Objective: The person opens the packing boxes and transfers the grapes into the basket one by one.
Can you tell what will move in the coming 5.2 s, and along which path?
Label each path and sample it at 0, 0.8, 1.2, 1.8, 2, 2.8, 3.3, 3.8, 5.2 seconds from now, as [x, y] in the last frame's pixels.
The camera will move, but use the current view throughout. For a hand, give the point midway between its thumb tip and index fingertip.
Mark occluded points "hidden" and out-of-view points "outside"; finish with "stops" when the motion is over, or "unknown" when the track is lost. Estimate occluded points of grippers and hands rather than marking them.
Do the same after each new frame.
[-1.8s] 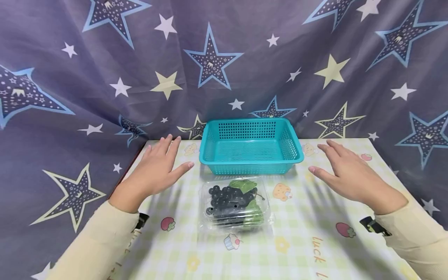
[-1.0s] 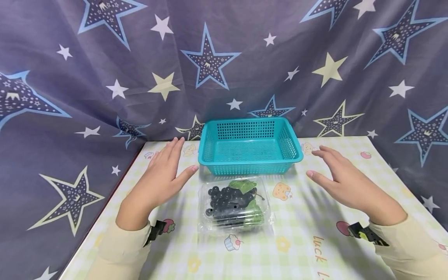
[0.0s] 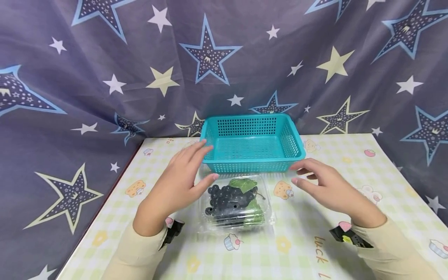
left hand: [211, 161] [234, 182] [240, 194] [251, 212] [251, 213] [249, 214] [249, 211] [250, 211] [235, 211]
right hand: [284, 175] [273, 199] [276, 210] [275, 221] [274, 223] [272, 223] stops

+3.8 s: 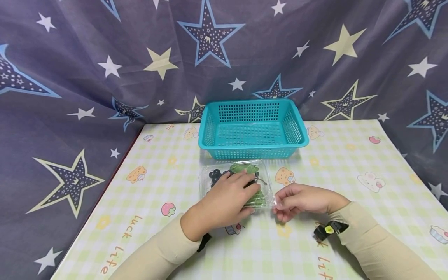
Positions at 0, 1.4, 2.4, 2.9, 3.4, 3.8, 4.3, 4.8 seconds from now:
left hand: [250, 199] [236, 199] [224, 202] [223, 204] [220, 202] stops

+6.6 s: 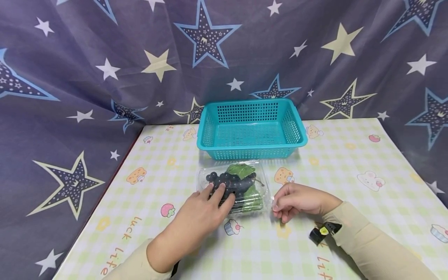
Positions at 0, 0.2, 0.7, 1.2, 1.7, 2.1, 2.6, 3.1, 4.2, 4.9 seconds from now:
left hand: [216, 202] [217, 200] [217, 197] [215, 195] [216, 197] [217, 196] [219, 193] [221, 192] [209, 195] [205, 186]

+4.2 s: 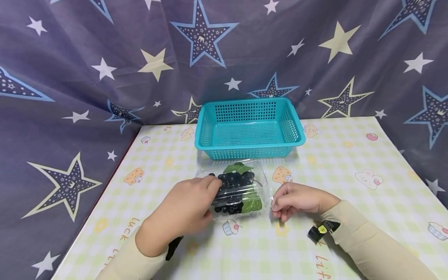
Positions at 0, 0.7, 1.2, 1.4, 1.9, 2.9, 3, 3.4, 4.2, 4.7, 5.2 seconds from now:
left hand: [207, 195] [203, 186] [208, 173] [205, 170] [195, 156] [183, 145] [183, 145] [184, 144] [181, 143] stops
right hand: [269, 211] [269, 212] [269, 211] [269, 211] [268, 211] [269, 211] [269, 211] [270, 211] [269, 190] [257, 186] [256, 184]

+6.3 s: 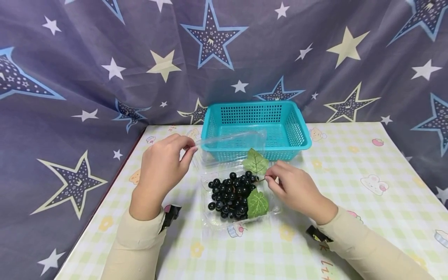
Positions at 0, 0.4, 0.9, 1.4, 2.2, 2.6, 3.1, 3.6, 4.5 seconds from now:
bunch of black grapes with green leaves: [237, 194] [238, 195] [240, 193] [244, 190] [248, 185] [253, 181] [257, 176] [261, 171] [268, 162]
right hand: [260, 178] [254, 174] [251, 169] [250, 165] [250, 158] [255, 152] [259, 143] [264, 136] [276, 121]

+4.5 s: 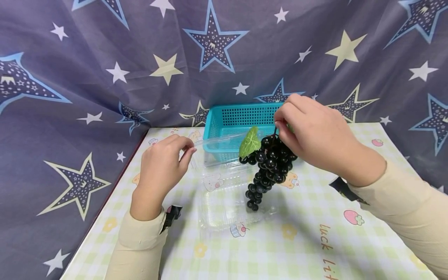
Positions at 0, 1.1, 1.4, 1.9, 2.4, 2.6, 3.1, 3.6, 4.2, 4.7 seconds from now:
bunch of black grapes with green leaves: [270, 162] [287, 143] [292, 137] [294, 126] [293, 112] [294, 106] [291, 100] [287, 111] [283, 122] [277, 127]
right hand: [278, 122] [299, 94] [306, 86] [309, 73] [309, 59] [309, 51] [303, 53] [293, 74] [284, 91] [273, 100]

